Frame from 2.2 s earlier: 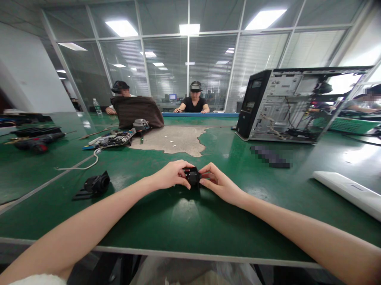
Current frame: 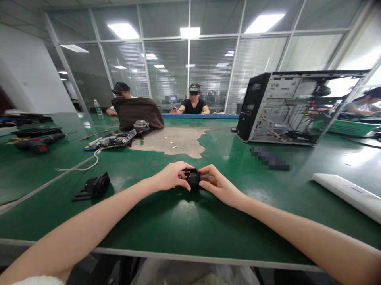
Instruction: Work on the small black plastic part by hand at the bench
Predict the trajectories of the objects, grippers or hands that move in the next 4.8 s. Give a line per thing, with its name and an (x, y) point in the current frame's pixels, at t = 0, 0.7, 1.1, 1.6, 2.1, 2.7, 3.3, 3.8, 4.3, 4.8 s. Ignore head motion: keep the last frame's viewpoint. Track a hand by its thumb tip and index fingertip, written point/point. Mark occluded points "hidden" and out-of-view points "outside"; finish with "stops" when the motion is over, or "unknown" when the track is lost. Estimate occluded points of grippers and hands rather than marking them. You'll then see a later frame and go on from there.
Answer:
right hand: (200, 182)/(200, 176) (200, 186)/(200, 177) (201, 182)/(200, 174) (204, 187)/(206, 176) (200, 191)/(196, 176) (202, 186)/(199, 178) (201, 184)/(201, 179) (202, 190)/(199, 180) (200, 187)/(201, 179) (200, 183)/(201, 177)

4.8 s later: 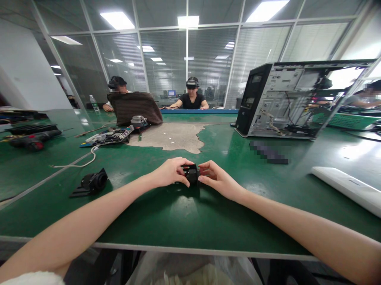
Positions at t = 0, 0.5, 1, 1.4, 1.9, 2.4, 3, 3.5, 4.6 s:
right hand: (199, 178)/(199, 172) (199, 179)/(200, 173) (199, 179)/(199, 174) (199, 187)/(199, 173) (198, 182)/(198, 172) stops

